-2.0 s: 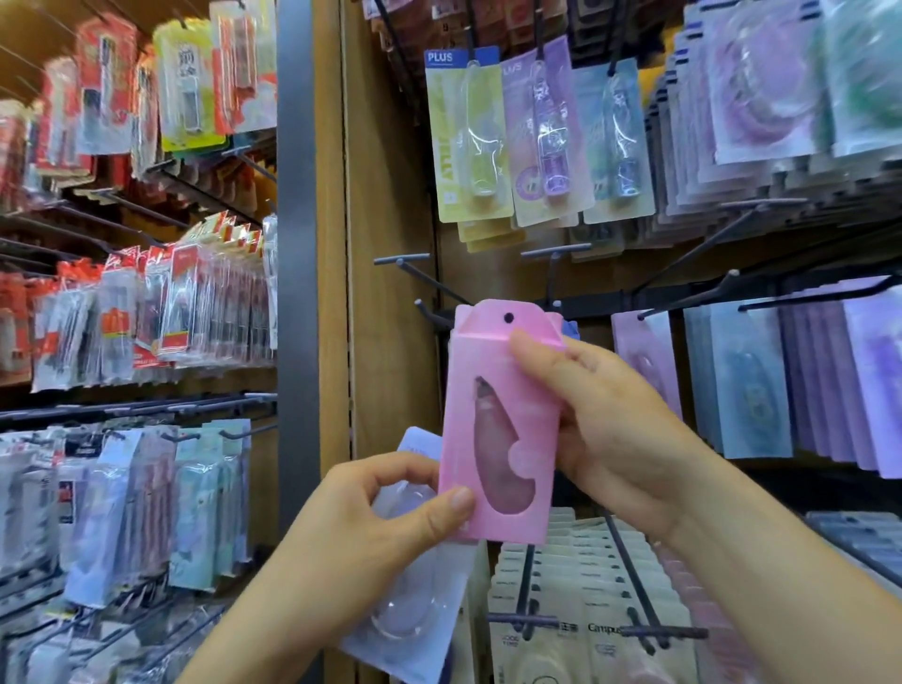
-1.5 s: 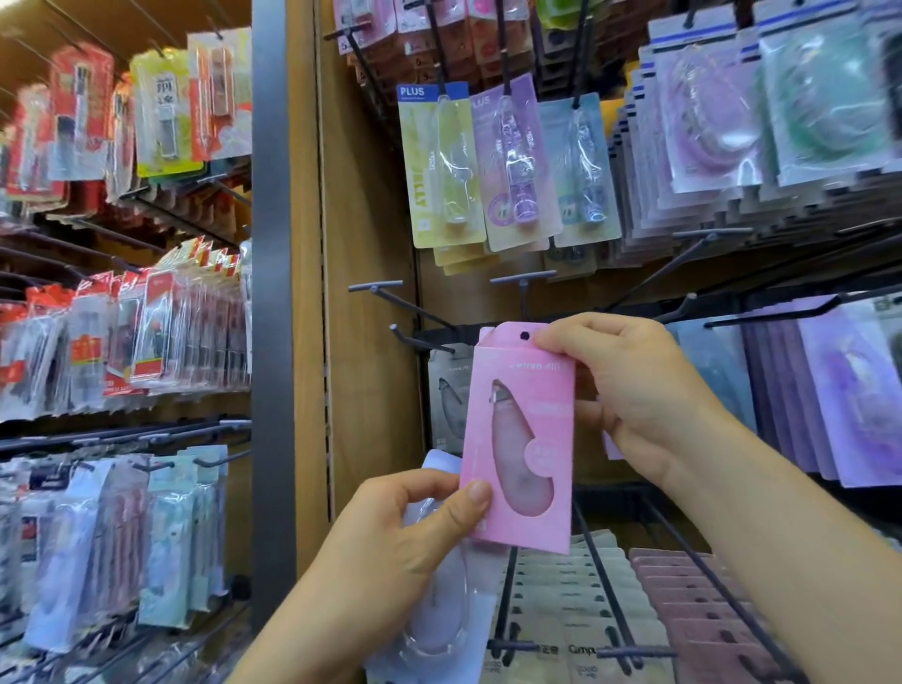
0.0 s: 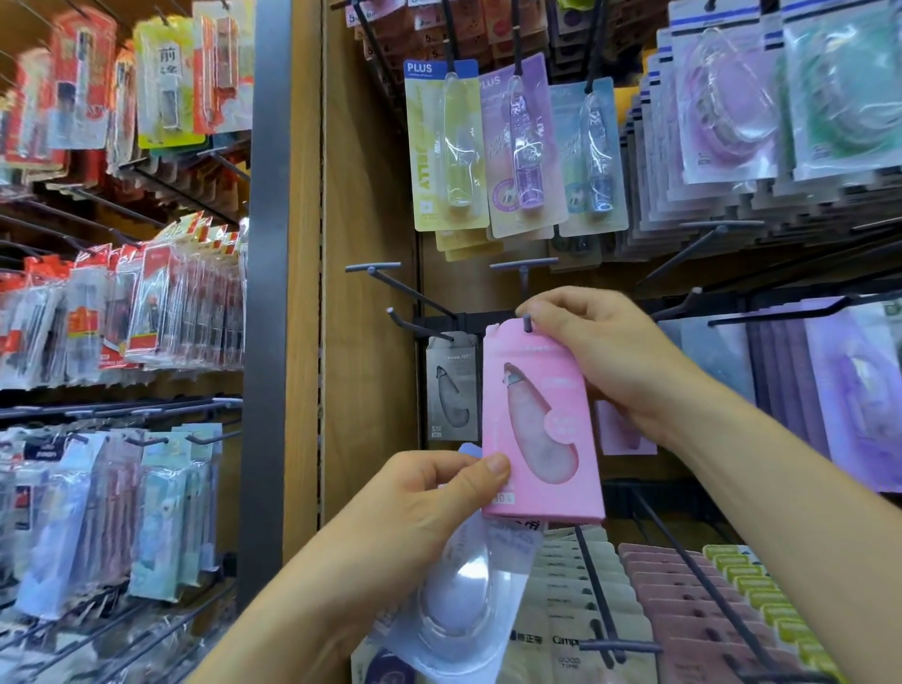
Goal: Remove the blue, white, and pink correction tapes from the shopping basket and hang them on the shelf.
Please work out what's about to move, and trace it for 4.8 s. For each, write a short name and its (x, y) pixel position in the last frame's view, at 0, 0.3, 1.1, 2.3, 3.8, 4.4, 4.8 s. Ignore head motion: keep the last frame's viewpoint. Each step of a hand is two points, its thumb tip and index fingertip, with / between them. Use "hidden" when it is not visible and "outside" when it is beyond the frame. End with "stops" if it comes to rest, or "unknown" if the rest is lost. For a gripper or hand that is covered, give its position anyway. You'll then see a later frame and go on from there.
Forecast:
pink boxed correction tape: (541, 420) (544, 415) (532, 387) (529, 378) stops
pale blue correction tape pack: (458, 578) (481, 569) (434, 521) (733, 494) outside outside outside
left hand: (513, 445)/(522, 493) (494, 451)/(532, 494) (419, 494)/(435, 433) (690, 483)/(679, 472) outside outside outside
right hand: (525, 301)/(512, 320) (542, 452)/(523, 415) (535, 414)/(552, 423) (758, 537)/(750, 513) outside outside outside

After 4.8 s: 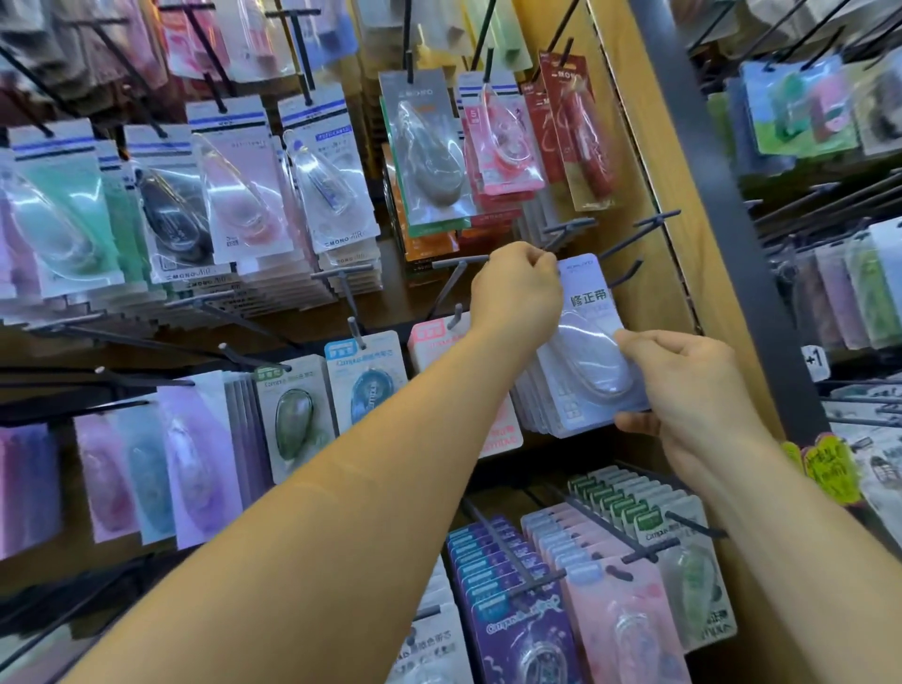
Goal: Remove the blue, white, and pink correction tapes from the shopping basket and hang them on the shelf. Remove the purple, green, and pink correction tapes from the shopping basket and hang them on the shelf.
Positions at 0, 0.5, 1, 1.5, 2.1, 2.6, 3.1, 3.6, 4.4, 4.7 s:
pale blue correction tape pack: (585, 346) (584, 351) (564, 352) (573, 354) (573, 354) hidden hidden hidden hidden hidden
left hand: (545, 250)/(556, 266) (537, 277)/(542, 266) (600, 389)/(525, 289) (575, 385)/(531, 318) outside unknown
right hand: (615, 327)/(601, 343) (607, 338)/(593, 353) (589, 352)/(574, 335) (651, 356)/(631, 321) outside unknown

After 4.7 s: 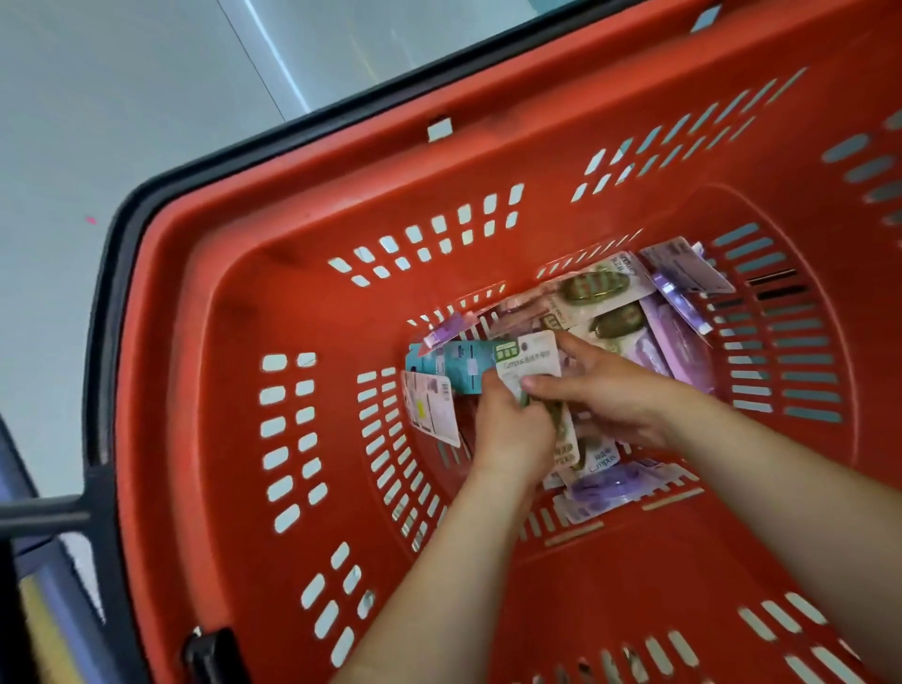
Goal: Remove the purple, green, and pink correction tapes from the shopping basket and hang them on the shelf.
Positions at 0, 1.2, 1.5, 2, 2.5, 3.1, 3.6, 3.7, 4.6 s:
green correction tape on white card: (536, 392) (558, 392) (690, 434) hidden hidden hidden hidden hidden hidden
left hand: (547, 390)/(531, 362) (472, 394)/(481, 341) (500, 489)/(527, 453) unknown
right hand: (518, 382)/(517, 348) (582, 374)/(565, 353) (723, 414)/(690, 375) unknown

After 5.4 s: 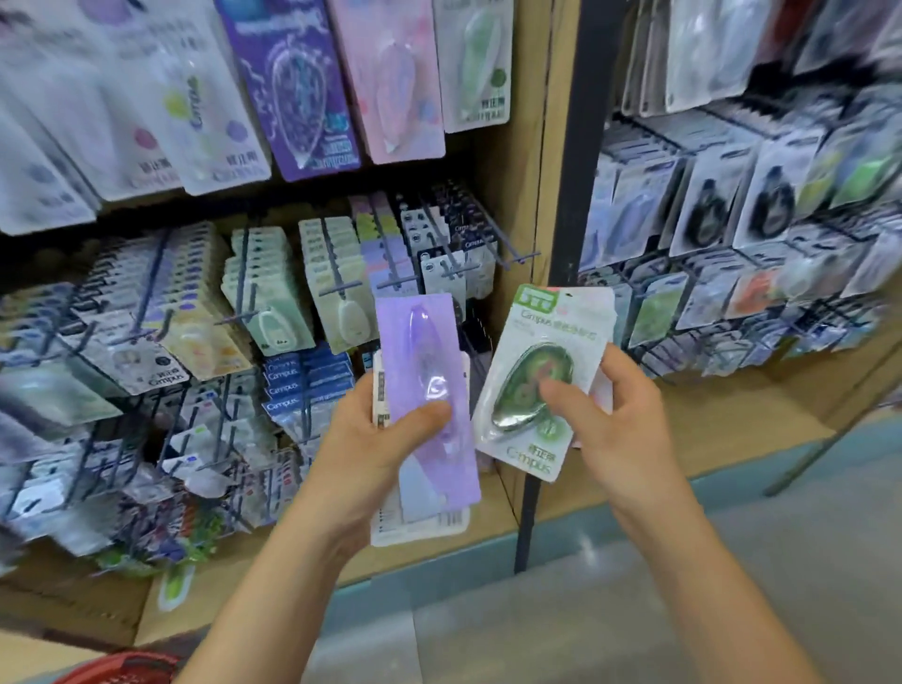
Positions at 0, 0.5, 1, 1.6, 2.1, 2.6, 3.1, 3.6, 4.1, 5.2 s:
pink correction tape on white card: (602, 388) (564, 160) outside outside outside outside outside stops
purple correction tape on white card: (411, 472) (417, 305) outside outside outside outside outside outside outside outside
green correction tape on white card: (538, 382) (547, 235) outside outside outside outside outside outside outside outside
slim purple correction tape pack: (428, 402) (479, 252) outside outside outside outside outside outside outside outside
left hand: (452, 410)/(440, 378) (491, 285)/(501, 222) outside outside outside outside outside outside outside outside
right hand: (531, 384)/(539, 350) (516, 252)/(508, 191) outside outside outside outside outside outside outside outside

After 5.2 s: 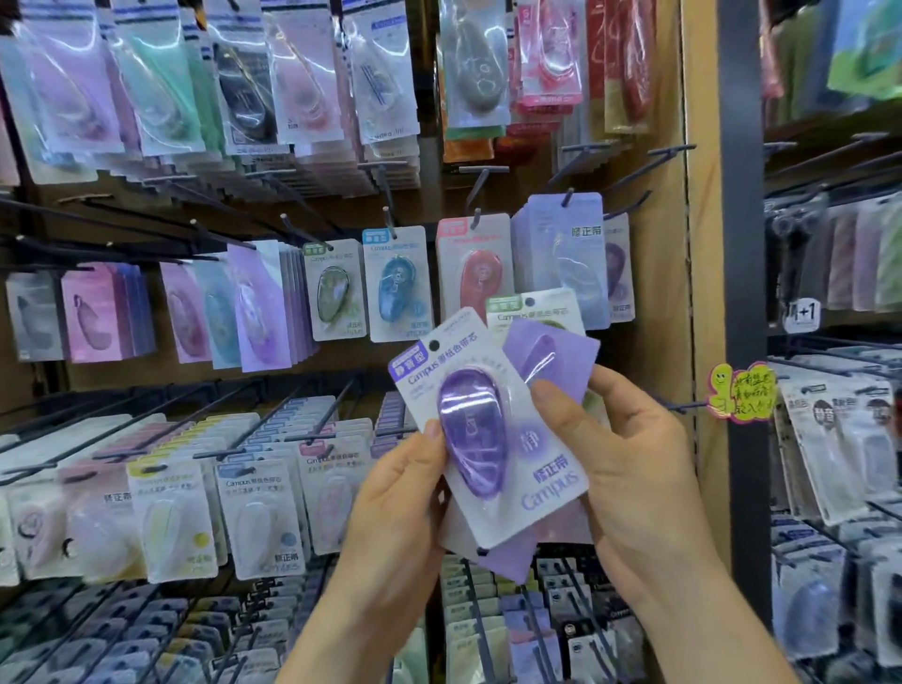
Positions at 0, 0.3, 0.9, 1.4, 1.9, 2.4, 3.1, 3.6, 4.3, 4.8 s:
purple correction tape on white card: (486, 427) (514, 404) (672, 319) (664, 252) (630, 249) (706, 232) (706, 232) (706, 232) hidden hidden
green correction tape on white card: (543, 317) (608, 327) (810, 285) (848, 277) (830, 278) (833, 269) (772, 327) (572, 383) (295, 272) (294, 284)
slim purple correction tape pack: (547, 388) (585, 404) (772, 388) (804, 387) (794, 385) (810, 391) (641, 362) (499, 407) (207, 366) (139, 356)
left hand: (445, 423)/(500, 413) (447, 380)/(458, 380) (680, 347)/(647, 293) (671, 259)/(641, 211) (628, 261)/(617, 249) (833, 336)/(783, 286) (666, 376)/(685, 365) (517, 355)/(531, 374) (225, 356)/(244, 334) (151, 379)/(167, 330)
right hand: (537, 402)/(532, 367) (551, 395)/(570, 372) (766, 355)/(784, 335) (782, 353)/(816, 321) (800, 364)/(814, 315) (833, 342)/(790, 313) (788, 383)/(783, 320) (551, 453)/(574, 373) (289, 303)/(325, 276) (273, 295)/(333, 282)

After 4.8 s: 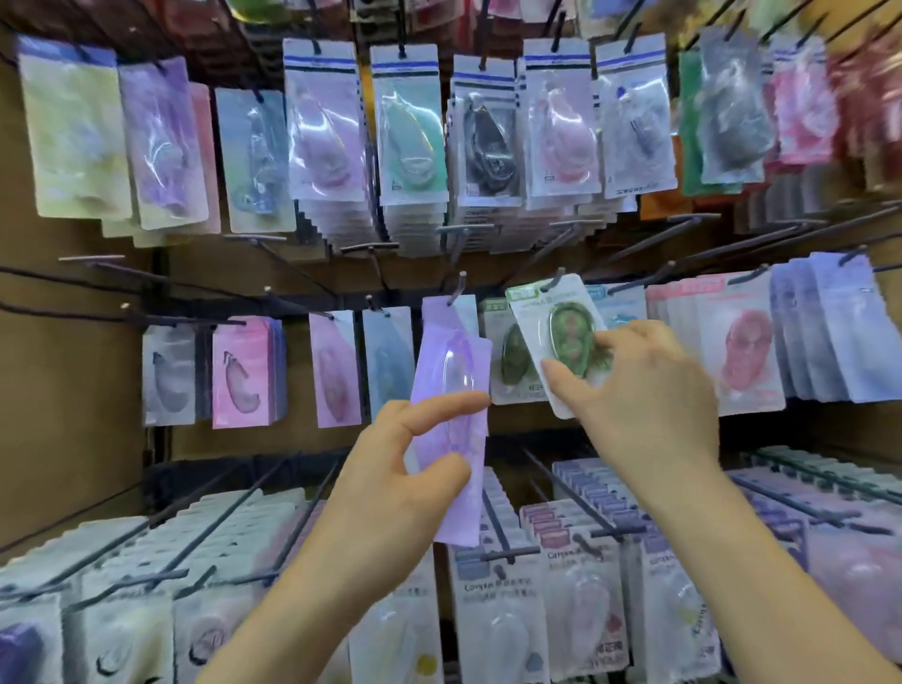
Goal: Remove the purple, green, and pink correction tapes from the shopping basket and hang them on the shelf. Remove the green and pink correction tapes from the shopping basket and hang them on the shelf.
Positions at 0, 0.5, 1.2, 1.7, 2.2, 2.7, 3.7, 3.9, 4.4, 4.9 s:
green correction tape on white card: (567, 343) (521, 347) (522, 348) (522, 348) (522, 348) (522, 348) (522, 348) (522, 348) (522, 348) hidden
slim purple correction tape pack: (451, 430) (416, 434) (463, 460) (476, 368) (471, 362) (474, 365) (461, 369) (456, 366) (444, 385) hidden
left hand: (450, 458)/(504, 398) (429, 473)/(423, 351) (419, 387)/(420, 381) (476, 256)/(474, 270) (470, 250)/(470, 268) (484, 259)/(474, 276) (445, 363)/(442, 369) (443, 365)/(443, 376) (369, 475)/(378, 504) unknown
right hand: (547, 356)/(595, 342) (503, 364)/(547, 323) (490, 476)/(466, 465) (498, 407)/(479, 388) (505, 452)/(482, 427) (512, 445)/(505, 451) (501, 432)/(481, 415) (515, 446)/(497, 420) (436, 666)/(410, 663) outside

